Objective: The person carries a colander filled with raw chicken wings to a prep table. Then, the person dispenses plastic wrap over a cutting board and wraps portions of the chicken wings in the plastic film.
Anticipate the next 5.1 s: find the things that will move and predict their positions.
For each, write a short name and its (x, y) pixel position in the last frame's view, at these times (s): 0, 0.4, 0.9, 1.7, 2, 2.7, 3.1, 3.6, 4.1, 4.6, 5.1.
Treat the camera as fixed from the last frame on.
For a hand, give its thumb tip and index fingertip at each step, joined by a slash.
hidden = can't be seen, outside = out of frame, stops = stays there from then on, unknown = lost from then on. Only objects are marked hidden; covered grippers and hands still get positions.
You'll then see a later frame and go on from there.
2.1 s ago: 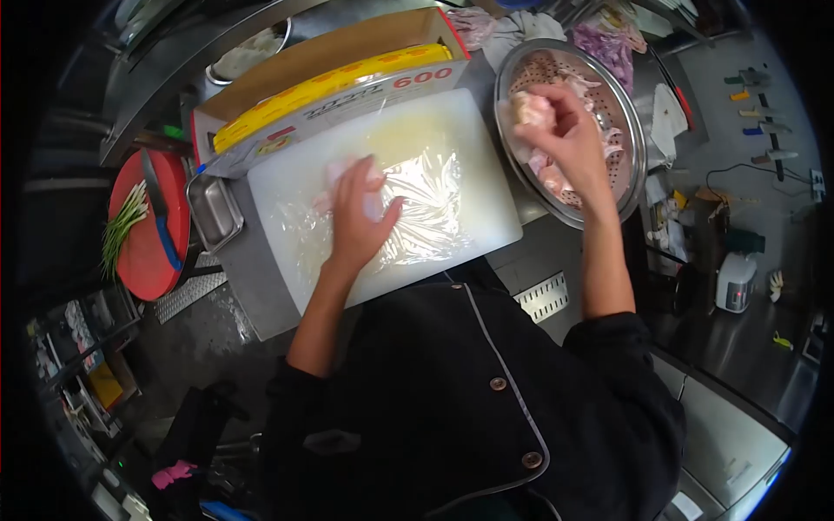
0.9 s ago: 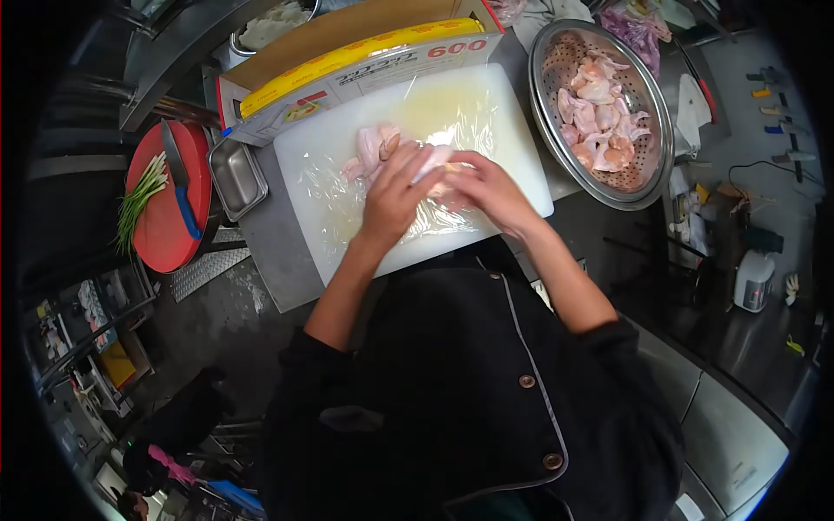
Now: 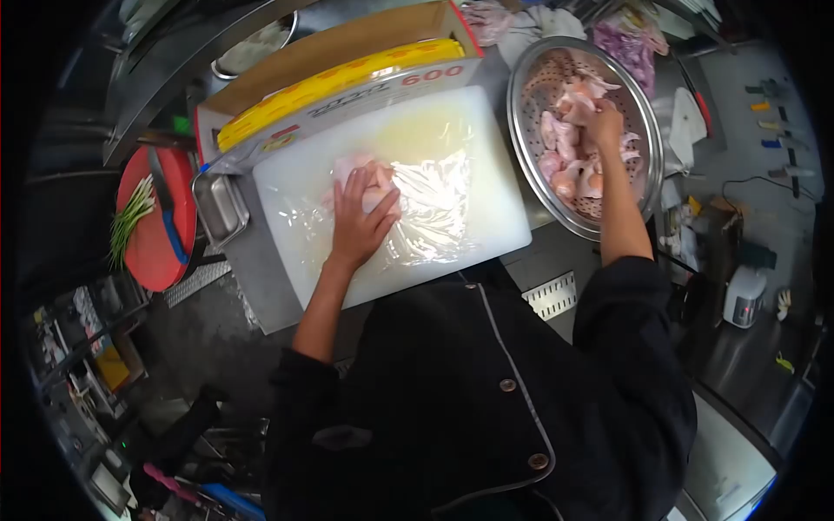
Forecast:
bundle of chicken wings in plastic wrap: (365, 185) (364, 191) (348, 206) (357, 190) (364, 187) (362, 197) (342, 203) (354, 197) (359, 185) (313, 198) (348, 173)
raw chicken wing: (593, 99) (474, 140) (336, 213) hidden hidden hidden hidden hidden hidden hidden hidden
blue slide cutter: (206, 168) (206, 168) (206, 168) (206, 168) (206, 168) (206, 168) (206, 168) (206, 168) (206, 168) (200, 170) (466, 57)
left hand: (395, 218)/(392, 189) (394, 219)/(325, 184) (369, 237)/(289, 212) (379, 221)/(327, 180) (383, 203)/(364, 175) (367, 202)/(351, 178) (311, 283)/(294, 275) (329, 174)/(329, 171) (357, 185)/(345, 158) (380, 190)/(355, 155) (385, 202)/(361, 159)
right hand: (580, 103)/(593, 102) (468, 111)/(464, 109) (308, 216)/(316, 206) (387, 216)/(386, 199) (414, 204)/(418, 190) (338, 179)/(352, 180) (341, 182)/(339, 178) (347, 168)/(338, 174) (367, 149)/(359, 137) (202, 174)/(201, 166) (465, 66)/(476, 65)

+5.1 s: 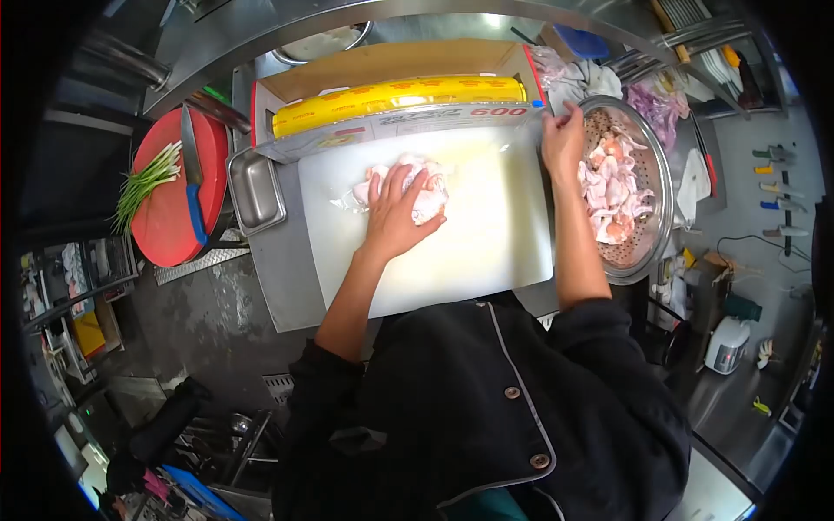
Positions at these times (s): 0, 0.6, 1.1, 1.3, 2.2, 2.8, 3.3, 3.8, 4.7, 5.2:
left hand: (439, 221)/(424, 176) (426, 220)/(419, 179) (326, 155)/(326, 156) (403, 191)/(401, 178) (396, 224)/(383, 202) (288, 105)/(281, 118) (192, 81)/(203, 85) (129, 43)/(146, 37) (295, 248)/(302, 245) (398, 177)/(391, 176)
right hand: (532, 111)/(540, 112) (409, 224)/(402, 215) (398, 252)/(387, 233) (399, 255)/(389, 234) (403, 229)/(390, 204) (493, 69)/(494, 72) (555, 11)/(564, 17) outside (531, 220)/(528, 215) (427, 170)/(433, 163)

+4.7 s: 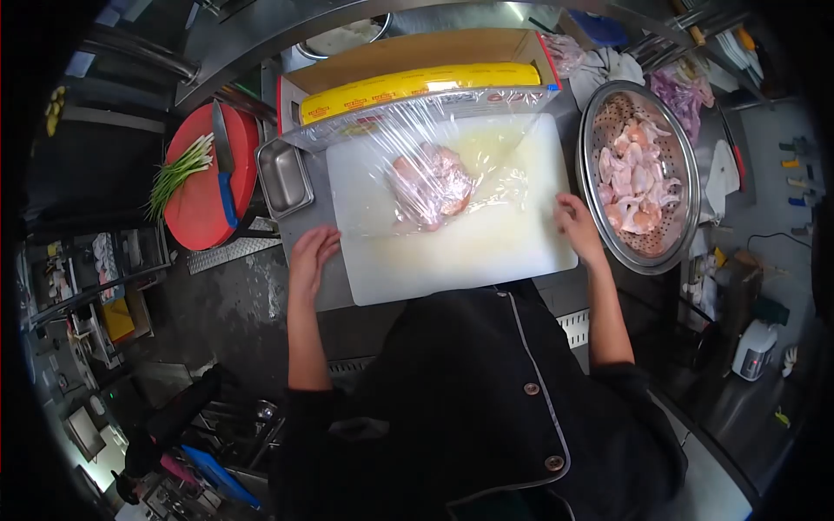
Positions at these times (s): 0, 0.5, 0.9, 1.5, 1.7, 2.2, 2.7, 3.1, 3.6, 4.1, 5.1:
bundle of chicken wings in plastic wrap: (430, 184) (436, 174) (421, 93) (407, 11) (418, 77) (428, 159) (426, 168) (395, 170) (368, 167) (387, 250) (389, 242)
black walkie-talkie: outside outside outside outside outside outside outside outside outside (242, 194) (376, 1)
left hand: (321, 229)/(328, 227) (418, 160)/(414, 162) (379, 86)/(388, 77) (299, 16)/(326, 9) (339, 67)/(353, 62) (379, 163)/(390, 149) (406, 161)/(407, 145) (386, 150)/(377, 134) (337, 174)/(343, 165) (365, 240)/(374, 230) (355, 235)/(380, 218)
right hand: (553, 205)/(550, 200) (446, 152)/(455, 149) (446, 78)/(443, 68) outside (494, 47)/(463, 45) (454, 131)/(450, 127) (472, 83)/(481, 76) (271, 161)/(269, 147) outside (226, 224)/(213, 171) outside

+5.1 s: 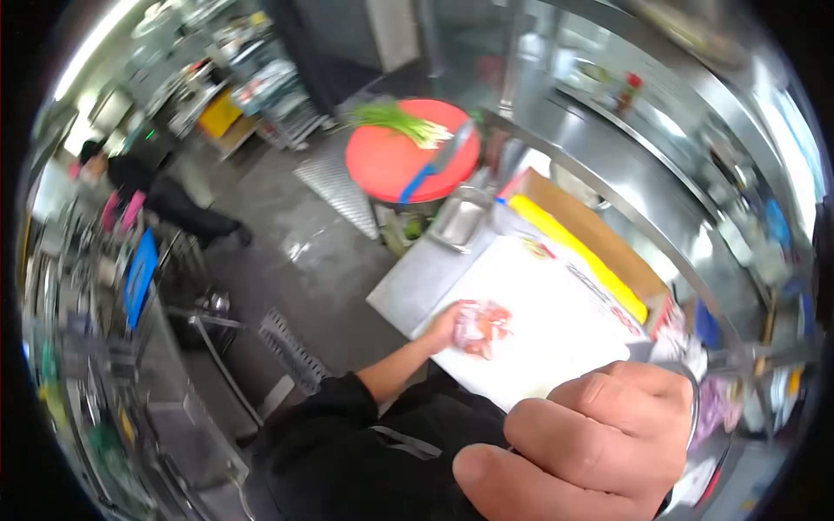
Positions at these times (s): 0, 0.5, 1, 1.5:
bundle of chicken wings in plastic wrap: (480, 328) (501, 338) (643, 364) (697, 352)
black walkie-talkie: (632, 209) (670, 208) (689, 220) (689, 220)
left hand: (470, 302)/(492, 310) (501, 324)/(504, 314) (645, 346)/(646, 320) (546, 452)/(569, 428)
right hand: (462, 481)/(439, 427) (662, 216)/(678, 204) (655, 371)/(651, 354) (676, 355)/(685, 343)

